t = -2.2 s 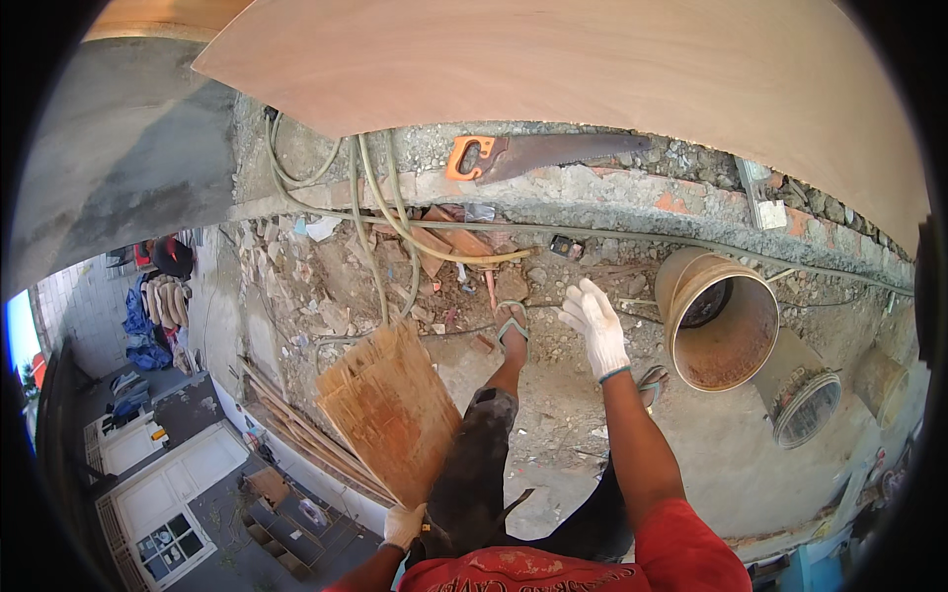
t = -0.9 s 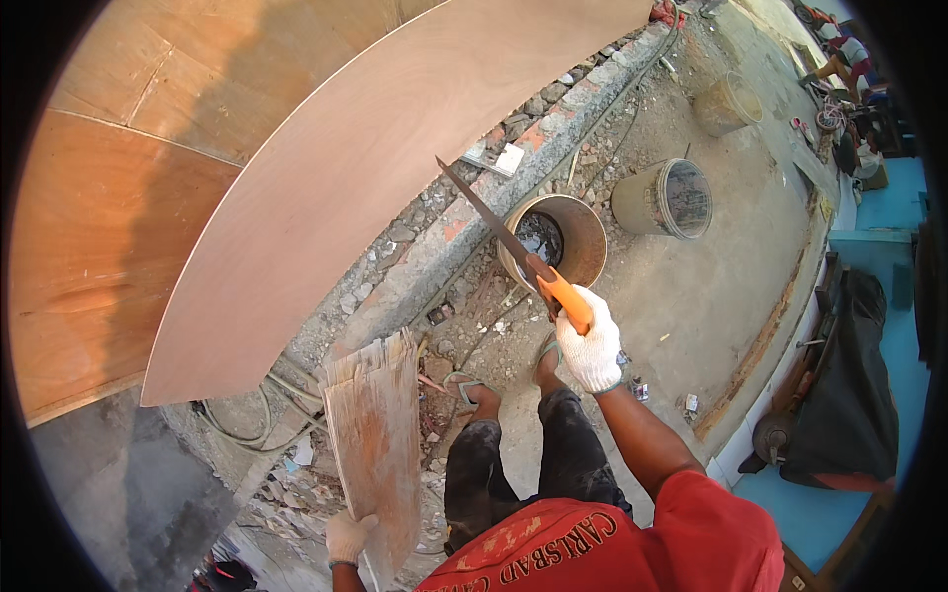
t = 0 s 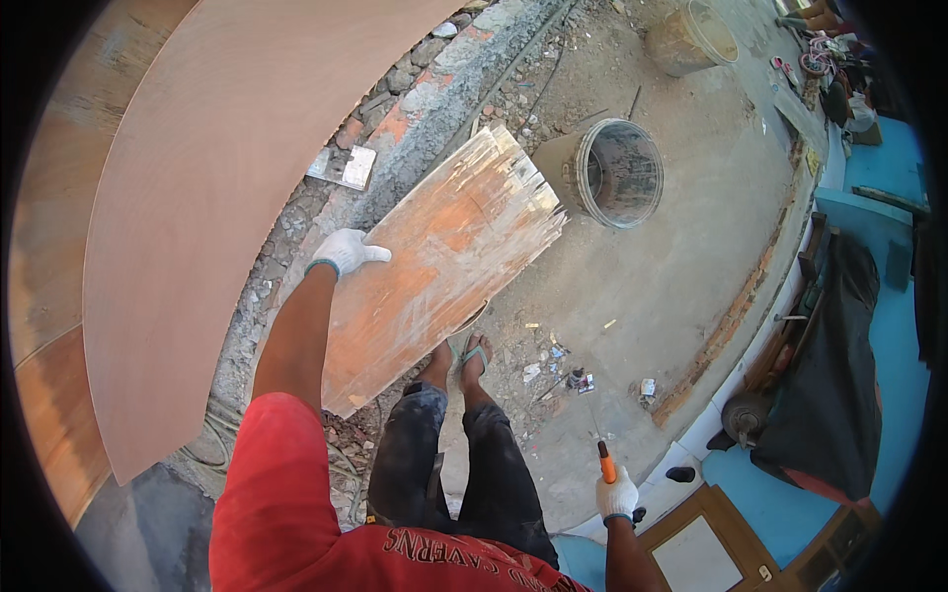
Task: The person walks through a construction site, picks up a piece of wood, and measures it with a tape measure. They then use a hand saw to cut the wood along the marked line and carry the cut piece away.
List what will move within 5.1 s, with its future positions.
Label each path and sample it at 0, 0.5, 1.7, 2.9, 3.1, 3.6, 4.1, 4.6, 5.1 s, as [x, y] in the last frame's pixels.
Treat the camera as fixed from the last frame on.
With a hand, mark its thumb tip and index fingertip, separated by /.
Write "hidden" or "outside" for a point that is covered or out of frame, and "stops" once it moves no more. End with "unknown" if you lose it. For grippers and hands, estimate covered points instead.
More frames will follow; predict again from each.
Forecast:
hand saw with orange handle: [598, 435] [587, 406] [584, 279] [409, 295] [421, 310] [442, 310] stops
worn orange plywood board: [430, 266] [425, 268] [428, 255] [408, 261] stops
left hand: [388, 261]/[369, 251] [402, 229]/[387, 220] [443, 260]/[412, 244] [420, 348]/[407, 341] [456, 363]/[434, 361] [733, 520]/[711, 507] [795, 491]/[792, 466] [792, 481]/[798, 488] [810, 440]/[814, 420]
right hand: [606, 478]/[610, 473] [617, 462]/[630, 439] [600, 340]/[606, 312] [530, 346]/[516, 319] [612, 361]/[572, 334] [857, 470]/[858, 447] unknown

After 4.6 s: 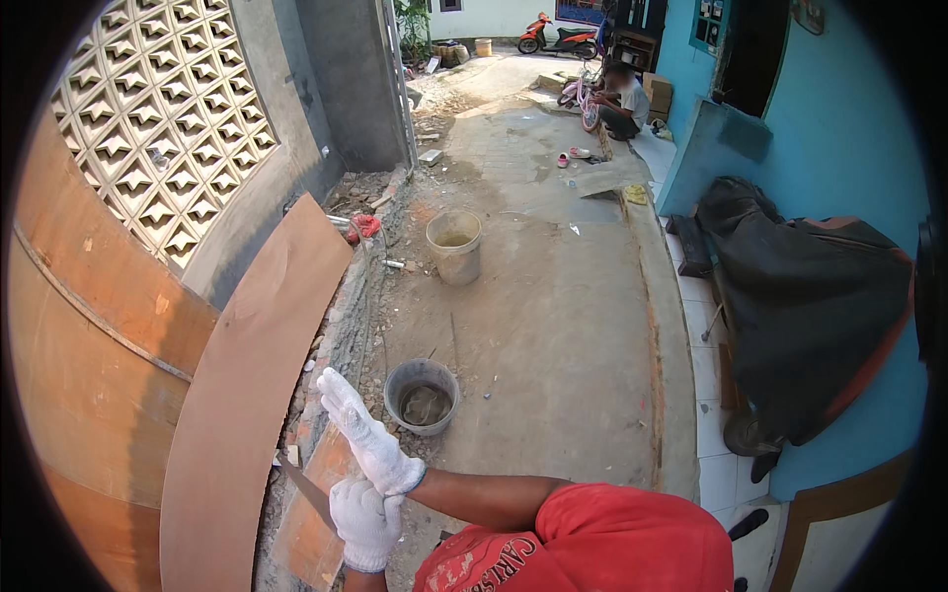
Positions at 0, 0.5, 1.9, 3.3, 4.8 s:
hand saw with orange handle: [313, 493] [313, 493] [308, 495] [390, 462] [390, 469]
left hand: [404, 495]/[382, 492] [406, 464]/[395, 452] [360, 533]/[368, 528] [339, 503]/[321, 503] [436, 493]/[424, 482]
right hand: [347, 409]/[331, 376] [402, 436]/[338, 316] [353, 520]/[362, 516] [428, 462]/[422, 458] [430, 485]/[424, 474]

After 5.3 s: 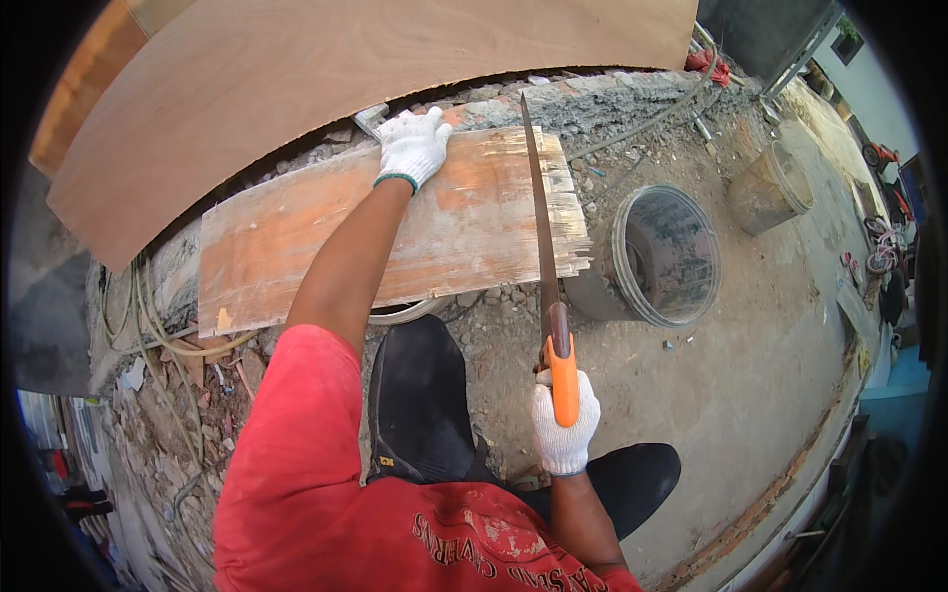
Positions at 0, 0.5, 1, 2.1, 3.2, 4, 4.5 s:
hand saw with orange handle: [548, 274] [532, 262] [545, 279] [604, 270] [606, 196] [528, 209] [549, 246]
worn orange plywood board: [397, 225] [410, 232] [409, 233] [388, 238] [396, 246] [421, 253] [410, 262]
left hand: [448, 129]/[435, 121] [486, 136]/[458, 145] [483, 140]/[463, 140] [488, 140]/[462, 150] [245, 271]/[243, 274] [492, 141]/[473, 160] [485, 148]/[469, 164]
right hand: [537, 388]/[546, 378] [531, 376]/[541, 362] [553, 375]/[572, 362] [661, 386]/[654, 383] [644, 304]/[656, 296] [532, 284]/[552, 275] [559, 309]/[575, 309]

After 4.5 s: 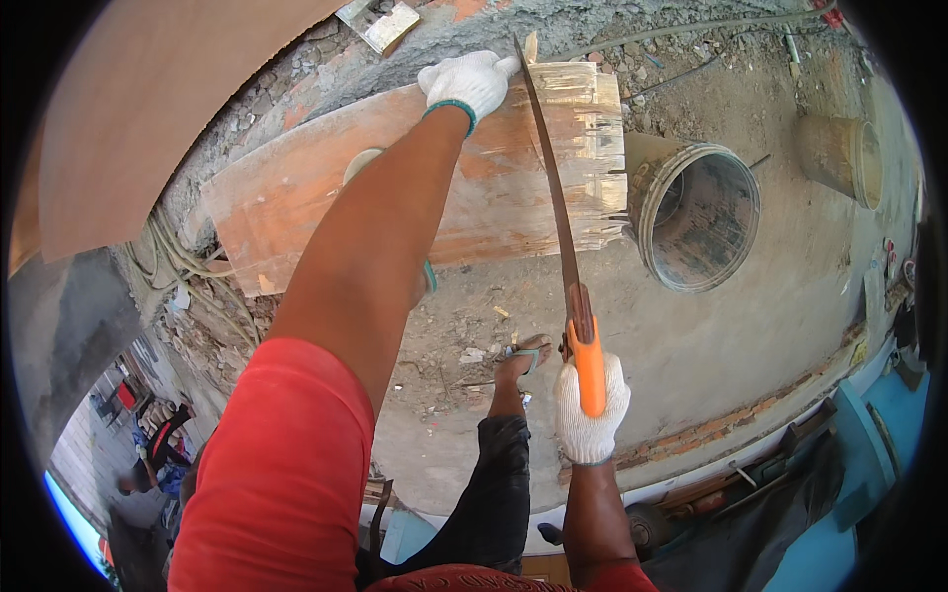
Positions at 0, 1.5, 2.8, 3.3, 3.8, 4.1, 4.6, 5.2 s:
hand saw with orange handle: [566, 252] [564, 268] [572, 276] [589, 200] [564, 264] [575, 193] [582, 340] [595, 324]
worn orange plywood board: [430, 175] [433, 163] [429, 167] [464, 167] [430, 168] [450, 165] [429, 170] [429, 165]
left hand: [512, 64]/[493, 71] [506, 121]/[483, 58] [513, 216]/[496, 114] [541, 218]/[532, 112] [507, 215]/[491, 110] [529, 217]/[519, 114] [512, 210]/[501, 109] [524, 235]/[495, 135]
right hand: [555, 339]/[572, 331] [555, 352]/[569, 347] [564, 364]/[583, 358] [581, 273]/[592, 278] [562, 352]/[574, 350] [570, 279]/[580, 283] [581, 414]/[595, 415] [593, 399]/[604, 397]

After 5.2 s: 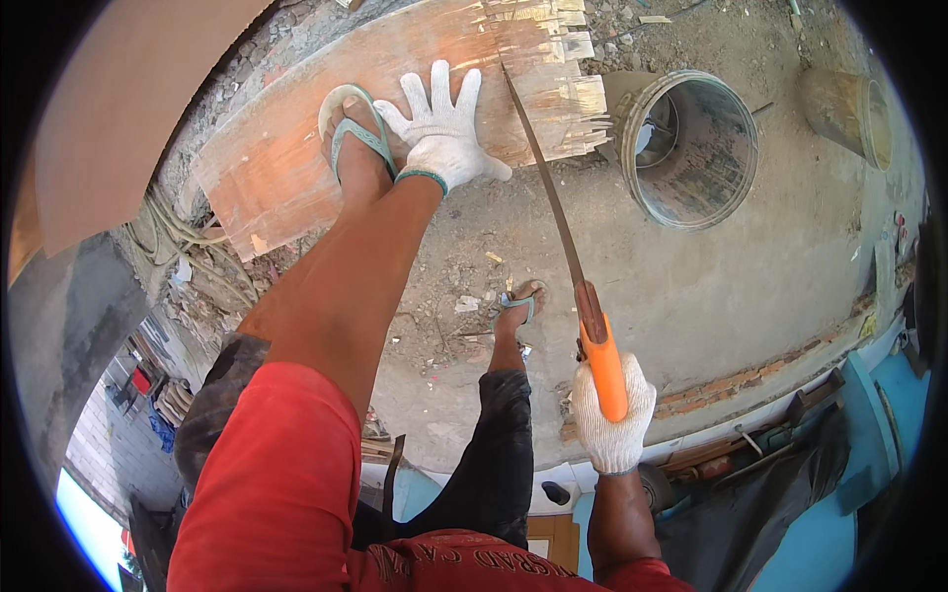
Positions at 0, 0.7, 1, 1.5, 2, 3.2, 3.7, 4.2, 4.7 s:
hand saw with orange handle: [570, 252] [549, 141] [561, 247] [563, 174] [556, 226] [563, 276] [573, 294] [562, 276] [638, 375]
worn orange plywood board: [403, 107] [412, 107] [401, 113] [425, 113] [410, 120] [408, 113] [379, 122] stops
splintered plywood offcut: hidden hidden hidden hidden hidden hidden [577, 111] [578, 135] [600, 231]
left hand: [500, 169]/[465, 71] [486, 170]/[498, 190] [455, 138]/[477, 136] [480, 133]/[499, 137] [467, 140]/[481, 142] [461, 138]/[480, 139] [455, 137]/[477, 143] [455, 141]/[472, 146] [577, 242]/[559, 237]
right hand: [570, 335]/[584, 334] [543, 196]/[556, 202] [558, 335]/[577, 335] [560, 240]/[571, 248] [558, 308]/[571, 311] [562, 381]/[580, 382] [563, 381]/[579, 383] [546, 347]/[565, 343] [615, 451]/[625, 448]

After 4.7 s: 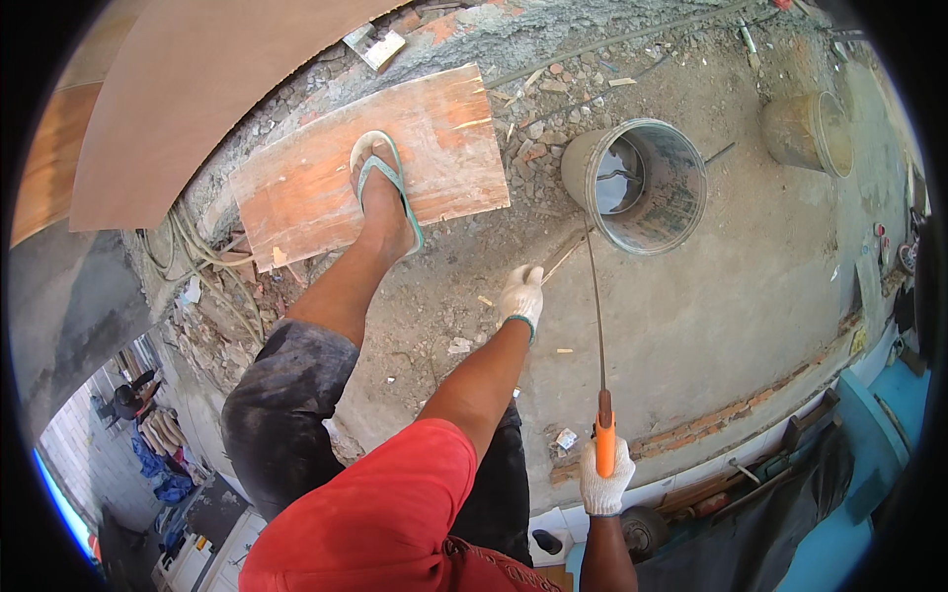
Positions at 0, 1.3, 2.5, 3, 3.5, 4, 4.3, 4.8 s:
hand saw with orange handle: [603, 370] [528, 407] [568, 304] [424, 349] [207, 415] [175, 476] [200, 503] [178, 501]
worn orange plywood board: [373, 166] [378, 179] [304, 376] [312, 453] [302, 499] [269, 499] [262, 501] [212, 462]
splintered plywood offcut: [560, 256] [484, 277] hidden hidden hidden hidden hidden hidden
left hand: [541, 268]/[527, 267] [291, 259]/[320, 249] [252, 467]/[261, 467] [276, 520]/[283, 519] [277, 545]/[274, 543] [279, 545]/[273, 526] [289, 550]/[291, 537] [210, 534]/[204, 539]
right hand: [590, 442]/[599, 440] [540, 451]/[549, 457] [592, 319]/[598, 318] [444, 361]/[454, 356] [198, 416]/[203, 412] [193, 497]/[177, 468] [195, 507]/[189, 487] [170, 499]/[166, 492]

